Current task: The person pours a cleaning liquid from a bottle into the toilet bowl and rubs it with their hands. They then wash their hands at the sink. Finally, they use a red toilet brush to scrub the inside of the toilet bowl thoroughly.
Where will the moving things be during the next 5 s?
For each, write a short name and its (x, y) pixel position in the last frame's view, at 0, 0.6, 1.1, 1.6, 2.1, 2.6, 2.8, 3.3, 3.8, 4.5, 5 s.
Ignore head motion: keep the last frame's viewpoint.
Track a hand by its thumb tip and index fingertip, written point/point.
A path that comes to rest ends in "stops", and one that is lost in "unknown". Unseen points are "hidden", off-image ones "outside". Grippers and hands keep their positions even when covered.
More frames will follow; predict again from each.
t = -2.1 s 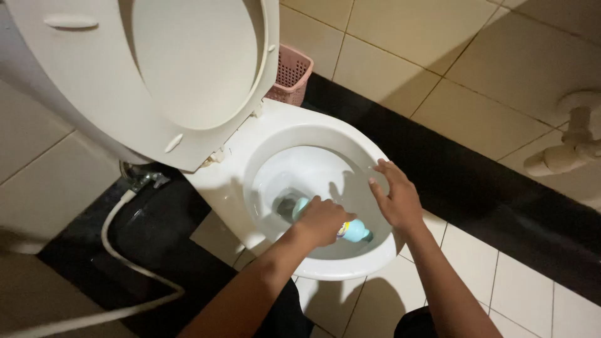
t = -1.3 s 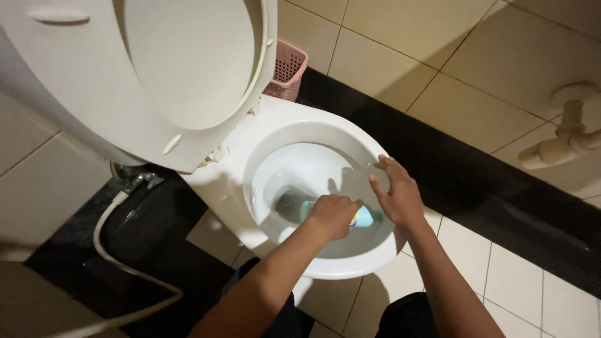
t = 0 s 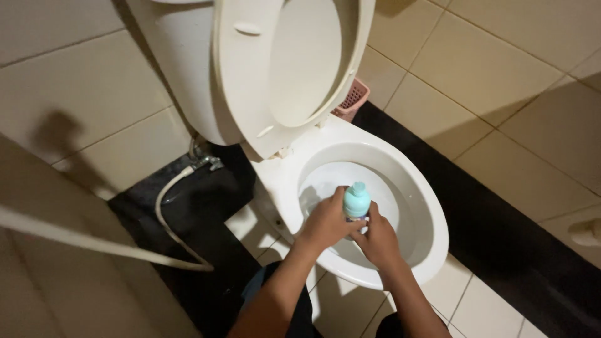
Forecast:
light blue cleaner bottle: (356, 210) (378, 209) (343, 241) (357, 188) (368, 186) (351, 184) (376, 184) (339, 184) (377, 190) (347, 240) (338, 234)
left hand: (366, 223)/(351, 193) (320, 213)/(327, 189) (325, 220)/(319, 192) (324, 212)/(327, 193) (321, 216)/(322, 191) (322, 219)/(322, 195) (317, 211)/(321, 197) (323, 215)/(322, 196) (320, 206)/(323, 192) (324, 213)/(325, 190) (327, 214)/(325, 192)
right hand: (346, 231)/(362, 204) (373, 229)/(377, 197) (348, 253)/(334, 230) (355, 201)/(365, 184) (363, 196)/(377, 188) (348, 195)/(358, 185) (372, 193)/(385, 190) (338, 196)/(349, 186) (373, 194)/(381, 191) (348, 253)/(348, 242) (339, 242)/(344, 233)

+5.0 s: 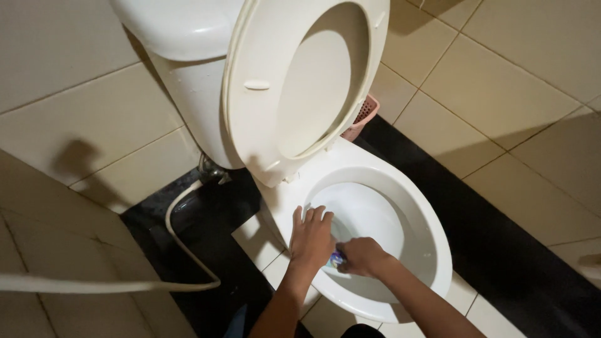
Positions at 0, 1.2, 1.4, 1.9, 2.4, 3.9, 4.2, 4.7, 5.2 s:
light blue cleaner bottle: (340, 258) (389, 240) (395, 256) (336, 236) (345, 251) (354, 258) (346, 216) (351, 260) (351, 262)
left hand: (329, 239)/(329, 214) (317, 230)/(310, 198) (317, 231)/(309, 198) (319, 237)/(310, 199) (321, 233)/(313, 196) (324, 230)/(318, 196) (328, 234)/(321, 198) (326, 231)/(319, 198) (322, 230)/(320, 196)
right hand: (340, 268)/(347, 257) (388, 249)/(395, 246) (389, 268)/(388, 255) (340, 252)/(341, 243) (350, 267)/(348, 252) (362, 273)/(354, 258) (346, 231)/(346, 215) (360, 273)/(346, 252) (358, 274)/(342, 251)

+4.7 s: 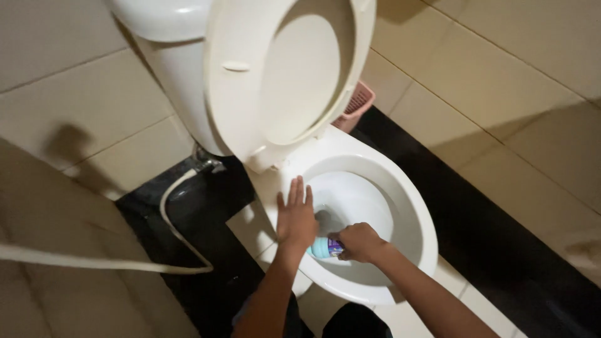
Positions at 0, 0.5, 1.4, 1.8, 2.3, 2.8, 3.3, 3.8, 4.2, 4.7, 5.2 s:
light blue cleaner bottle: (336, 248) (336, 249) (365, 191) (328, 202) (341, 248) (365, 230) (358, 229) (356, 234) (355, 232) (348, 244) (366, 223)
left hand: (311, 218)/(305, 185) (307, 216)/(307, 184) (309, 220)/(308, 186) (316, 223)/(309, 186) (311, 216)/(311, 185) (328, 212)/(319, 191) (337, 243)/(333, 212) (348, 255)/(348, 212) (348, 245)/(358, 214) (339, 255)/(365, 245) (363, 232)/(379, 212)
right hand: (344, 259)/(332, 240) (341, 260)/(328, 238) (356, 201)/(365, 189) (327, 214)/(332, 200) (349, 258)/(331, 237) (366, 245)/(362, 220) (344, 235)/(365, 217) (341, 242)/(356, 225) (399, 231)/(410, 217) (410, 228)/(424, 217) (409, 233)/(422, 218)

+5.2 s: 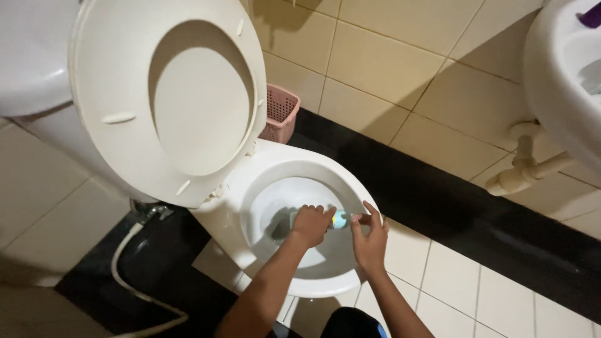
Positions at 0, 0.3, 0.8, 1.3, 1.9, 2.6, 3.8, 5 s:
light blue cleaner bottle: (322, 222) (319, 219) (317, 218) (313, 215) (316, 250) (307, 207) (323, 239) (318, 248)
left hand: (321, 231)/(331, 208) (322, 228)/(325, 203) (317, 229)/(317, 202) (315, 224)/(318, 199) (321, 265)/(327, 241) (306, 216)/(314, 194) (324, 249)/(333, 222) (321, 261)/(331, 238)
right hand: (354, 220)/(363, 203) (355, 224)/(366, 206) (350, 223)/(360, 207) (349, 226)/(358, 209) (344, 231)/(356, 207) (343, 240)/(350, 211) (365, 234)/(367, 206) (364, 234)/(366, 207)

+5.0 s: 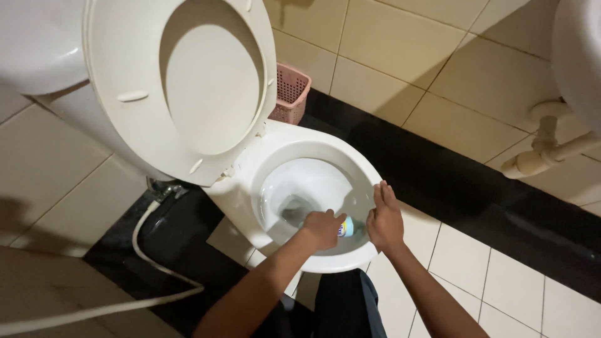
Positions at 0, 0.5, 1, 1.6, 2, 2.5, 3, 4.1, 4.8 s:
light blue cleaner bottle: (330, 225) (329, 196) (311, 182) (317, 218) (312, 215) (315, 209) (330, 216) (306, 184) (337, 221)
left hand: (332, 238)/(343, 215) (330, 207)/(332, 180) (314, 189)/(311, 167) (325, 230)/(315, 200) (320, 227)/(306, 205) (317, 224)/(301, 200) (288, 231)/(287, 215) (273, 228)/(273, 211) (291, 231)/(287, 212)
right hand: (376, 211)/(379, 185) (375, 210)/(378, 182) (378, 208)/(378, 182) (372, 214)/(376, 187) (353, 216)/(359, 196) (309, 232)/(320, 201) (333, 232)/(337, 205) (307, 194)/(315, 185) (324, 228)/(328, 212)

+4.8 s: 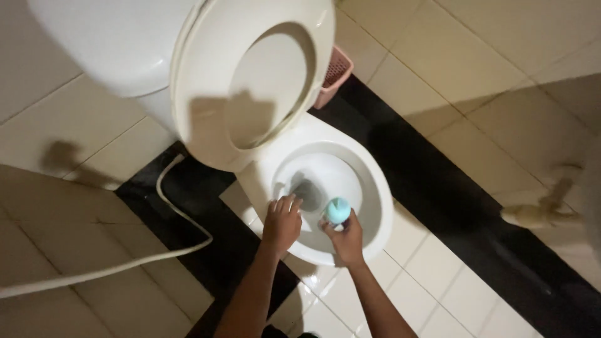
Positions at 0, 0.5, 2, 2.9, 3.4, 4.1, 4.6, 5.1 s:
light blue cleaner bottle: (338, 216) (426, 282) outside outside outside outside outside outside
purple bottle cap: outside outside (583, 134) outside outside outside outside outside
left hand: (299, 216)/(299, 199) (424, 304)/(420, 267) outside outside outside outside outside outside
right hand: (326, 220)/(333, 207) (405, 288)/(421, 266) outside outside outside outside outside outside

